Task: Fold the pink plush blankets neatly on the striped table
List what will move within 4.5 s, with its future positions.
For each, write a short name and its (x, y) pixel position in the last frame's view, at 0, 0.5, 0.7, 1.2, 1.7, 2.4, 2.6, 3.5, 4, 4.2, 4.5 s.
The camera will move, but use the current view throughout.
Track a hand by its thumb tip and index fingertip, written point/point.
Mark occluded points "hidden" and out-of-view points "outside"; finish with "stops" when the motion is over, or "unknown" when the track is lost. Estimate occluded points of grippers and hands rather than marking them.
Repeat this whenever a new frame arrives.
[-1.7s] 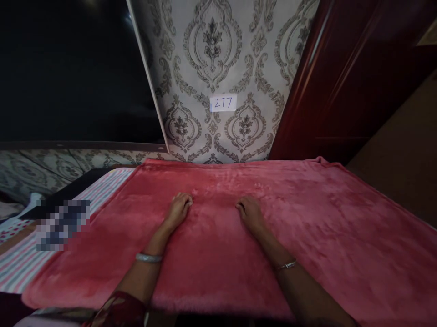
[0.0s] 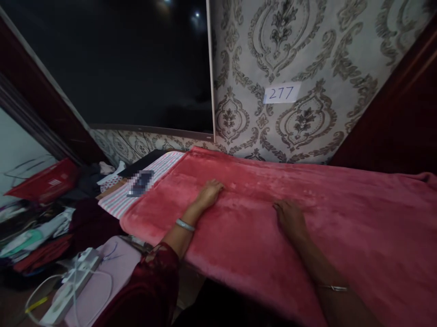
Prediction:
pink plush blanket: (280, 223) (281, 224) (281, 223) (279, 222) (287, 226) (282, 224) (282, 227) (289, 235) (284, 230) (287, 229) (282, 232)
left hand: (220, 189)/(224, 190) (198, 188)/(204, 183) (206, 193)/(210, 186) (201, 180)/(203, 184) (208, 177)/(201, 178) (205, 187)/(196, 189) (204, 197)/(197, 195) (191, 169)/(189, 166) (188, 170)/(183, 171) (189, 178)/(187, 175) (229, 185)/(229, 177)
right hand: (275, 204)/(271, 208) (278, 202)/(273, 205) (280, 202)/(274, 203) (279, 201)/(274, 203) (281, 201)/(274, 203) (287, 204)/(280, 205) (288, 207)/(281, 209) (301, 194)/(295, 195) (293, 194)/(286, 196) (284, 196)/(278, 199) (282, 194)/(277, 198)

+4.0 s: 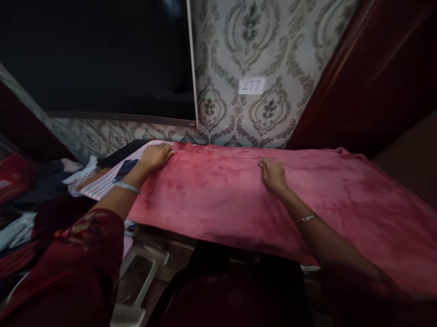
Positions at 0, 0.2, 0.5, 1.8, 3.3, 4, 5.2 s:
pink plush blanket: (256, 193) (259, 192) (257, 195) (266, 193) (264, 195) (266, 198) (259, 202)
left hand: (176, 151)/(171, 153) (178, 158)/(175, 157) (213, 161)/(213, 155) (241, 160)/(238, 164) (245, 165)/(236, 169) (238, 179)/(238, 180) (192, 182)/(194, 175)
right hand: (261, 163)/(257, 166) (255, 166)/(251, 169) (253, 165)/(250, 168) (304, 184)/(300, 178) (305, 184)/(301, 185) (346, 175)/(334, 173) unknown

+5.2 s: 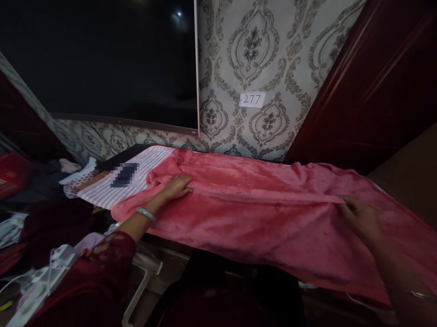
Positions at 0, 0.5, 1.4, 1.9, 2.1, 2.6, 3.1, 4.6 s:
pink plush blanket: (256, 213) (252, 208) (271, 174) (266, 179) (253, 193) (248, 201) (244, 197) (242, 191)
left hand: (190, 190)/(193, 183) (181, 171)/(178, 169) (151, 116)/(136, 112) (173, 114)/(156, 105) (196, 144)/(193, 140) (196, 159)/(191, 160) (175, 168)/(175, 164) (178, 150)/(175, 150)

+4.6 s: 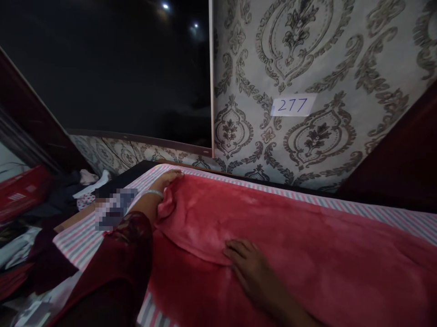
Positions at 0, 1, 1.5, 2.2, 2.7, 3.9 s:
pink plush blanket: (283, 254) (296, 270) (302, 271) (308, 283) (300, 267) (283, 245)
right hand: (235, 261)/(221, 252) (235, 262)/(224, 255) (235, 263)/(224, 255) (240, 263)/(229, 254) (237, 263)/(228, 259) (238, 266)/(225, 259)

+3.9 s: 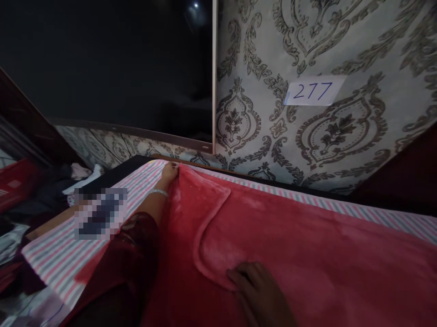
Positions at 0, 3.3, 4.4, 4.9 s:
pink plush blanket: (294, 259) outside outside outside
left hand: (177, 167)/(177, 165) (100, 257)/(99, 251) (189, 320)/(197, 283) outside/(219, 291)
right hand: (242, 285)/(226, 276) outside outside outside

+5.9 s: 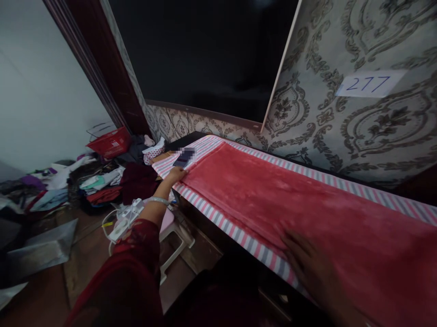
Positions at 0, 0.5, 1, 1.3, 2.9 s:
pink plush blanket: (318, 223) (323, 223) (327, 223) (328, 225) (305, 219)
right hand: (289, 251)/(281, 239) (307, 261)/(294, 246) (324, 279)/(305, 258) (333, 284)/(308, 264) (323, 182)/(323, 184)

